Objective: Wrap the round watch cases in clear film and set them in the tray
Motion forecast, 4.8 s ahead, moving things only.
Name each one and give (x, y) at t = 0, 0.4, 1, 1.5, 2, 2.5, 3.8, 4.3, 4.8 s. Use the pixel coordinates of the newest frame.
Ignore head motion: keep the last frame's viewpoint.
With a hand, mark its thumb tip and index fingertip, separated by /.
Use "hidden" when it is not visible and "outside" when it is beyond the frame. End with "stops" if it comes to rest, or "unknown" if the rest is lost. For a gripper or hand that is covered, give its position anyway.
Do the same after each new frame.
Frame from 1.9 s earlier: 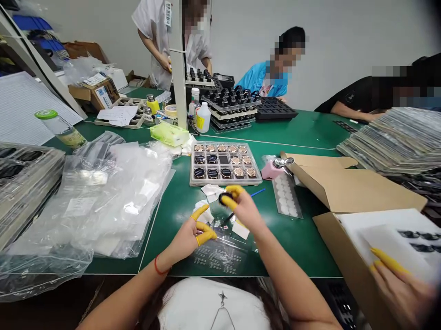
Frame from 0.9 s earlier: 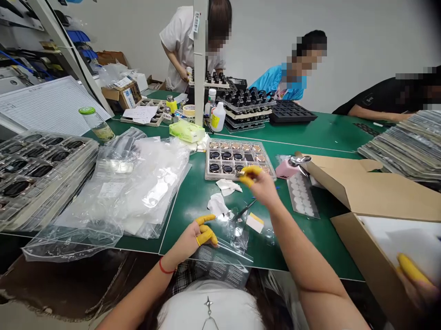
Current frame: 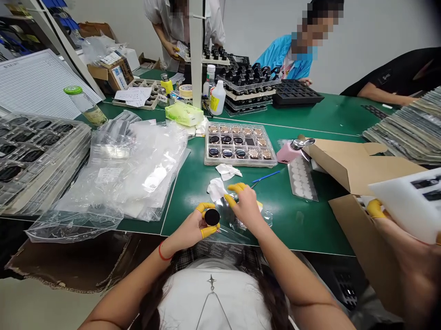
round watch case: (212, 217) (205, 215) (203, 207) (197, 209) (203, 209) (213, 216) stops
white and yellow card: (259, 206) (259, 206) (259, 206) (259, 206) (259, 206) (259, 206) (244, 210) (213, 202) (213, 222)
crumpled white wipe: (217, 190) (201, 222) (218, 195) (215, 197) stops
clear film piece: hidden hidden hidden (224, 227) (226, 213) (213, 215) stops
left hand: (218, 228)/(215, 210) (212, 223)/(211, 207) (210, 215)/(204, 199) (203, 217)/(198, 199) (210, 218)/(206, 201) (219, 224)/(218, 205) (220, 225)/(217, 209) stops
right hand: (229, 195)/(228, 190) (207, 217)/(201, 218) (220, 199)/(218, 193) (231, 211)/(226, 198) (232, 203)/(234, 207) (217, 207)/(218, 212) (242, 209)/(243, 211) (221, 205)/(216, 204) (225, 221)/(214, 223)

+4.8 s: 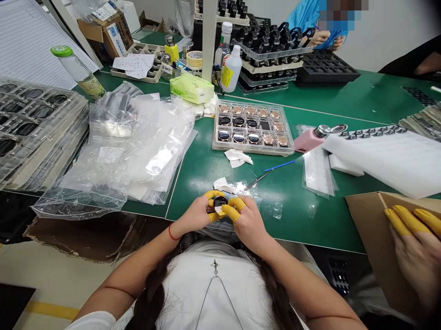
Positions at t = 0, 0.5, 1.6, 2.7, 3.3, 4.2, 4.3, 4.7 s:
round watch case: (220, 203) (219, 203) (265, 124) stops
round watch case: (268, 139) (268, 139) (268, 139) (214, 207) (209, 206) (208, 201) stops
white and yellow card: (220, 211) (232, 209) (262, 195) stops
crumpled white wipe: (221, 184) (221, 184) (221, 184) (221, 184) (202, 217) (223, 185) stops
left hand: (228, 215)/(226, 198) (228, 218)/(226, 200) (221, 200)/(223, 193) (222, 219)/(223, 198) (216, 221)/(214, 201) (213, 212)/(210, 193) stops
right hand: (232, 210)/(221, 212) (243, 212)/(234, 206) (273, 128)/(271, 129) (239, 202)/(236, 203) (211, 210)/(206, 211) (234, 197)/(231, 196) (233, 200)/(231, 202) (231, 201)/(231, 203)

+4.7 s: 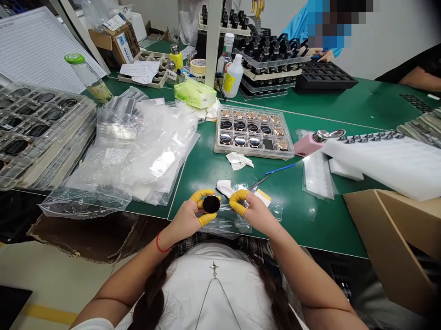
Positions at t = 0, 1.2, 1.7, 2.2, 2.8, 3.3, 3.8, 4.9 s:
round watch case: (211, 204) (217, 208) (220, 206) (220, 209) (223, 207) (224, 207) (270, 139) (270, 144)
round watch case: (283, 145) (283, 145) (283, 145) (283, 145) (283, 145) (283, 145) hidden (223, 212)
white and yellow card: (263, 197) (263, 197) (261, 198) (221, 201) (222, 219) (263, 194) (267, 197) (267, 197)
clear film piece: (227, 213) (218, 209) (220, 206) (220, 209) (223, 207) (225, 206) hidden hidden
left hand: (216, 214)/(214, 195) (223, 220)/(222, 200) (226, 218)/(224, 199) (228, 218)/(228, 201) (229, 221)/(228, 202) (231, 219)/(229, 200) (227, 205)/(227, 193) (232, 225)/(231, 197)
right hand: (232, 202)/(232, 205) (223, 203)/(223, 207) (262, 199)/(267, 193) (227, 205)/(221, 202) (233, 220)/(221, 220) (264, 196)/(262, 190) (277, 131)/(270, 132) (231, 214)/(227, 218)

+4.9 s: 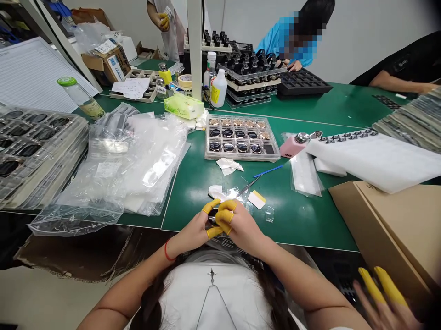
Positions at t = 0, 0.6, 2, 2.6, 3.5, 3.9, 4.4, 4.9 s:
round watch case: (214, 217) (204, 214) (205, 210) (209, 213) stops
white and yellow card: (257, 199) (257, 199) (257, 199) (257, 199) (257, 199) (255, 199) (254, 200) (215, 202)
clear film piece: hidden hidden (214, 205) (211, 214) stops
left hand: (222, 229)/(221, 201) (211, 224)/(207, 206) (213, 221)/(209, 204) (216, 224)/(214, 206) (217, 224)/(215, 207) (218, 221)/(215, 204) (219, 222)/(216, 206) (218, 224)/(219, 207)
right hand: (220, 218)/(217, 223) (213, 198)/(211, 199) (219, 200)/(220, 202) (214, 207)/(216, 210) (215, 208)/(215, 211) (237, 196)/(235, 186) (255, 200)/(258, 197) (217, 206)/(212, 203)

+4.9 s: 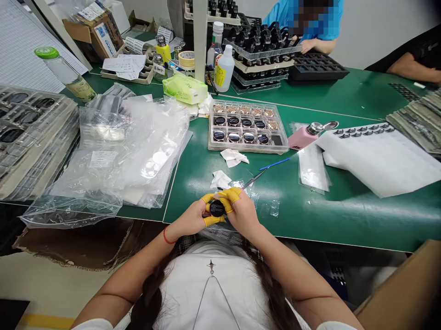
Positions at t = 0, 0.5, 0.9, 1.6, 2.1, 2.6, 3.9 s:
round watch case: (217, 208) (218, 208) (218, 213) (226, 205) (275, 138) hidden (279, 140)
round watch case: (272, 126) (272, 126) (272, 126) (272, 126) (272, 126) (276, 122) (214, 207)
white and yellow card: (220, 196) (216, 222) (214, 204) (260, 191) stops
clear film piece: (217, 208) (218, 208) (221, 207) (226, 205) hidden hidden hidden
left hand: (223, 220)/(223, 201) (224, 223)/(223, 204) (226, 223)/(225, 209) (231, 216)/(229, 195) (221, 199)/(221, 189) (222, 199)/(221, 189) (221, 222)/(220, 199)
right hand: (222, 201)/(216, 198) (227, 222)/(217, 221) (223, 206)/(215, 206) (237, 201)/(233, 187) (283, 128)/(278, 127) (273, 125)/(274, 121) (235, 194)/(235, 199)

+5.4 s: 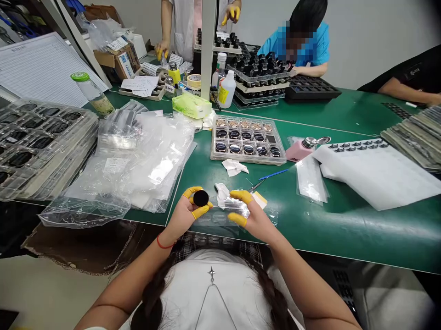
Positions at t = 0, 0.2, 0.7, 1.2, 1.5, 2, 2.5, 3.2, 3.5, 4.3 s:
round watch case: (201, 198) (199, 198) (205, 206) (217, 211) (217, 213) stops
white and yellow card: (260, 200) (260, 200) (260, 200) (260, 200) (260, 200) (260, 200) (257, 200) (218, 205) (222, 204) (223, 218)
clear film piece: (231, 206) (227, 212) (232, 208) (219, 212) stops
left hand: (210, 206)/(202, 191) (209, 207)/(201, 189) (212, 215)/(208, 198) (221, 223)/(221, 203) (223, 224)/(223, 204) (224, 224)/(223, 204) (225, 226)/(223, 208) (224, 222)/(223, 207) (227, 225)/(225, 207) (226, 226)/(224, 209)
right hand: (230, 212)/(230, 194) (237, 213)/(235, 199) (241, 204)/(240, 204) (223, 202)/(226, 206) (220, 204)/(221, 208) (220, 205)/(221, 208) (260, 204)/(267, 196) (225, 208)/(222, 209) (228, 205)/(219, 203) (231, 220)/(224, 216)

